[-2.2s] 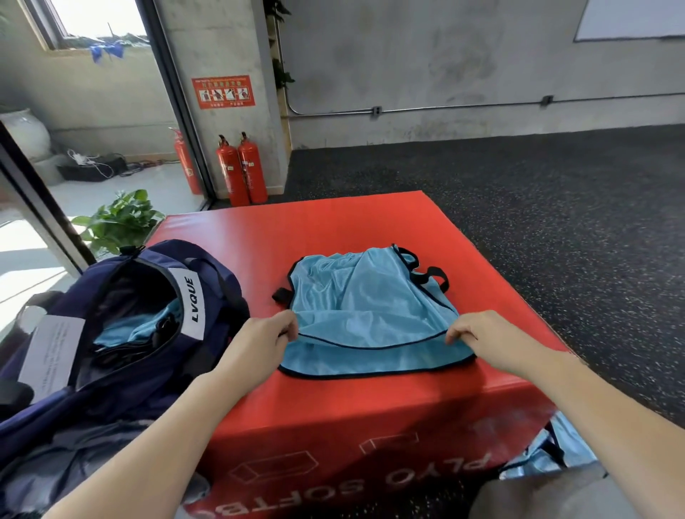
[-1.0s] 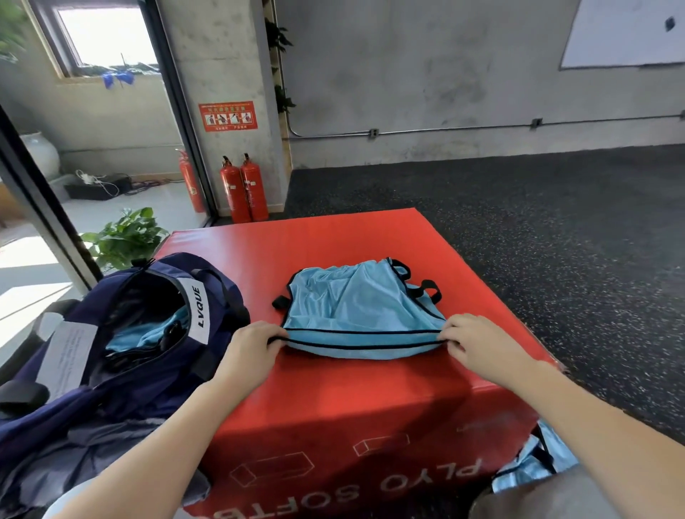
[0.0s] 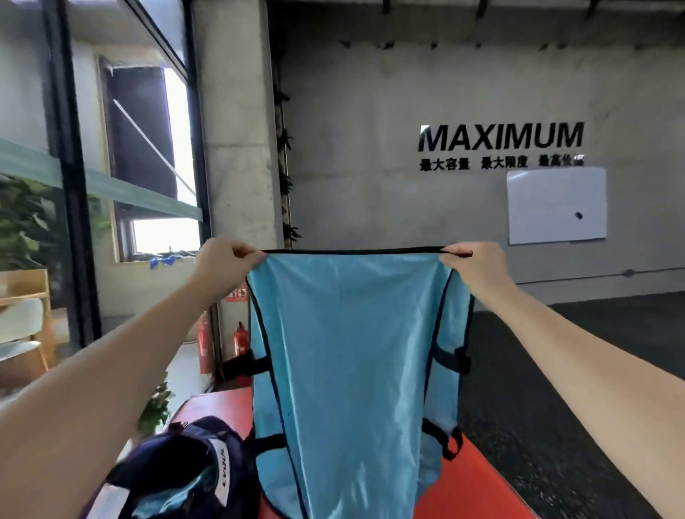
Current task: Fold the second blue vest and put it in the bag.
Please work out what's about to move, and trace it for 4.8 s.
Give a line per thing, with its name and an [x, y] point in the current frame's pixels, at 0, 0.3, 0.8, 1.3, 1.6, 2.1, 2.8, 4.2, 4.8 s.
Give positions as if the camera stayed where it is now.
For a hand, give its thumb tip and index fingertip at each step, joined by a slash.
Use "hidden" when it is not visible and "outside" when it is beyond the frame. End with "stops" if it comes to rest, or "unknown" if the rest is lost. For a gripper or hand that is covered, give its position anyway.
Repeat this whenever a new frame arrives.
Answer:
light blue vest with black trim: [353, 380] [344, 379] [340, 382] [344, 389] [342, 404] [344, 432] [341, 322] [368, 510] [372, 514]
left hand: [265, 252]/[261, 257] [249, 243]/[245, 246] [232, 266]/[234, 253] [250, 288]/[244, 285] [263, 327]/[256, 323] [279, 375]/[281, 365] [283, 262]/[280, 264] [271, 460]/[279, 455] [308, 455]/[315, 442]
right hand: [441, 254]/[440, 250] [436, 254]/[437, 251] [444, 259]/[444, 257] [438, 284]/[434, 279] [427, 323]/[421, 318] [413, 372]/[408, 374] [398, 263]/[400, 263] [445, 445]/[442, 447] [415, 438]/[417, 437]

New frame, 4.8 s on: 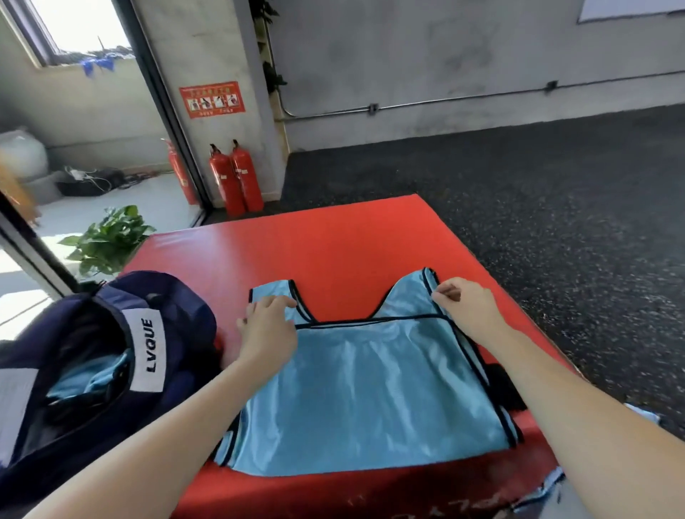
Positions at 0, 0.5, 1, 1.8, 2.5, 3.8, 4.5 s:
light blue vest with black trim: [369, 383] [388, 385] [397, 374] [398, 369] [396, 362] [376, 378] [362, 378]
left hand: [284, 320]/[293, 302] [400, 290]/[397, 280] [399, 265]/[402, 271] [399, 253]/[400, 244] [392, 248]/[401, 241] [344, 324]/[346, 314] [270, 337]/[269, 320]
right hand: [433, 296]/[435, 294] [419, 282]/[428, 272] [426, 273]/[417, 264] [431, 263]/[439, 260] [434, 254]/[428, 252] [438, 298]/[433, 290] [442, 323]/[442, 315]

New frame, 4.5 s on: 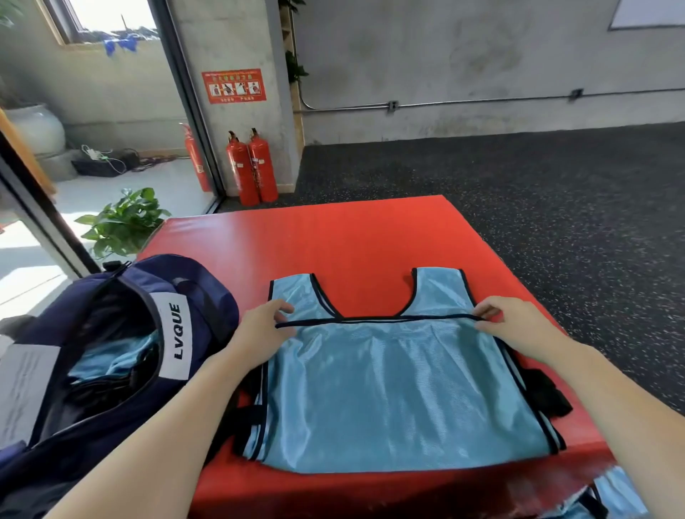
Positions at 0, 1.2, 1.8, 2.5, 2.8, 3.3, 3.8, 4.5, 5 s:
light blue vest with black trim: [387, 380] [391, 381] [374, 351] [377, 340] [376, 344] [374, 336] [375, 344] [412, 327] [408, 309]
left hand: [293, 331]/[292, 314] [285, 336]/[274, 342] [282, 282]/[281, 274] [279, 269]/[275, 269] [280, 289]/[276, 273] [371, 379]/[360, 346] [313, 386]/[284, 354] [342, 349]/[327, 329] [340, 306]/[318, 290]
right hand: [474, 329]/[474, 321] [463, 322]/[473, 332] [463, 275]/[457, 275] [457, 258]/[456, 250] [447, 277]/[450, 265] [401, 361]/[409, 331] [469, 368]/[472, 329] [480, 371]/[493, 361] [438, 382]/[441, 348]

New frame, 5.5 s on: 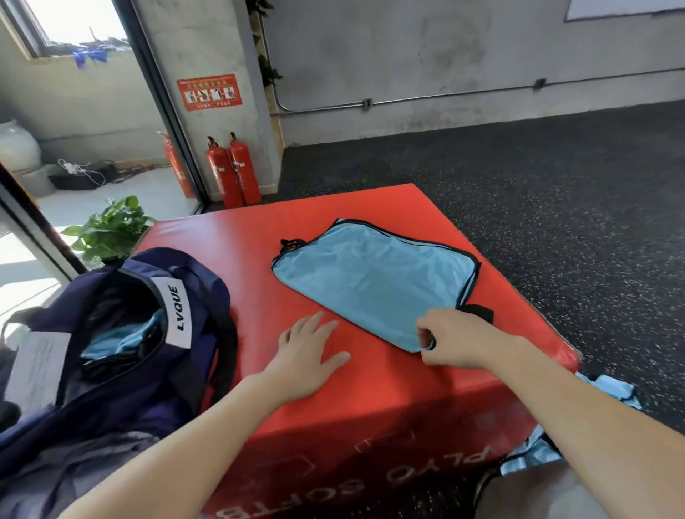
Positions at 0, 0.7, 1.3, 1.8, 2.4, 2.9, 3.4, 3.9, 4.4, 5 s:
light blue vest with black trim: [377, 280] [331, 304] [327, 306] [327, 310] [333, 310] [328, 310] [337, 329] [338, 342] [351, 361] [340, 346]
left hand: [345, 349]/[334, 317] [239, 385]/[243, 358] [307, 403]/[290, 402] [313, 404]/[295, 394] [267, 417]/[251, 444] [287, 374]/[284, 365] [301, 432]/[290, 394] [280, 413]/[280, 412] [270, 382]/[257, 392] [262, 309]/[250, 326]
right hand: [428, 356]/[427, 348] [280, 363]/[282, 365] [301, 369]/[294, 366] [296, 380]/[291, 371] [298, 379]/[292, 372] [379, 363]/[386, 352] [417, 413]/[412, 375] [424, 390]/[426, 389] [430, 363]/[432, 363] [380, 284]/[378, 288]

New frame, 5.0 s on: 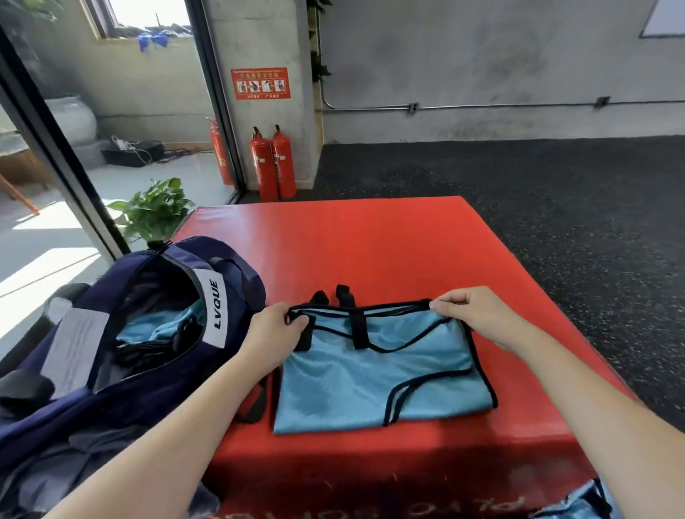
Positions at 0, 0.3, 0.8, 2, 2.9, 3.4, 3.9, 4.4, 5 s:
light blue vest with black trim: [380, 366] [378, 361] [380, 361] [370, 362] [373, 358] [388, 352] [388, 347] [387, 368] [398, 378]
left hand: [302, 314]/[288, 330] [309, 312]/[300, 321] [327, 326]/[312, 300] [311, 304]/[320, 303] [359, 301]/[343, 301] [428, 325]/[418, 300] [369, 370]/[368, 343] [346, 448]/[355, 427] [343, 370]/[346, 369]
right hand: [430, 305]/[428, 309] [424, 311]/[424, 310] [412, 338]/[410, 329] [378, 303]/[355, 291] [411, 319]/[416, 321] [441, 372]/[460, 371] [427, 392]/[424, 371] [440, 453]/[425, 426] [446, 374]/[455, 378]

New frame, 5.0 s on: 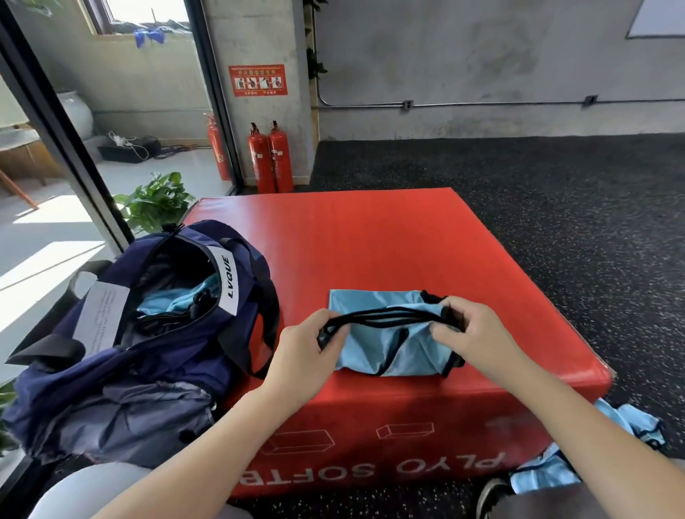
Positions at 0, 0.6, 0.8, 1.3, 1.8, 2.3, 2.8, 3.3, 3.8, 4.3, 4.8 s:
light blue vest with black trim: [391, 334] [390, 322] [390, 323] [392, 321] [386, 316] [385, 315] [387, 312] [392, 330] [384, 314] stops
left hand: [343, 328]/[345, 326] [349, 316]/[335, 293] [338, 323]/[341, 303] [333, 337]/[352, 310] [406, 324]/[400, 299] [405, 322]/[399, 296] [401, 317]/[390, 296] [354, 317]/[364, 308] [360, 336]/[365, 326] [357, 346]/[366, 346] [366, 366]/[362, 354]
right hand: [432, 331]/[439, 333] [404, 290]/[408, 295] [404, 290]/[408, 295] [422, 284]/[426, 283] [431, 341]/[441, 345] [437, 333]/[442, 336] [442, 325]/[442, 321] [410, 320]/[418, 321] [385, 359]/[388, 347] [389, 367]/[391, 353] [390, 360]/[391, 360]

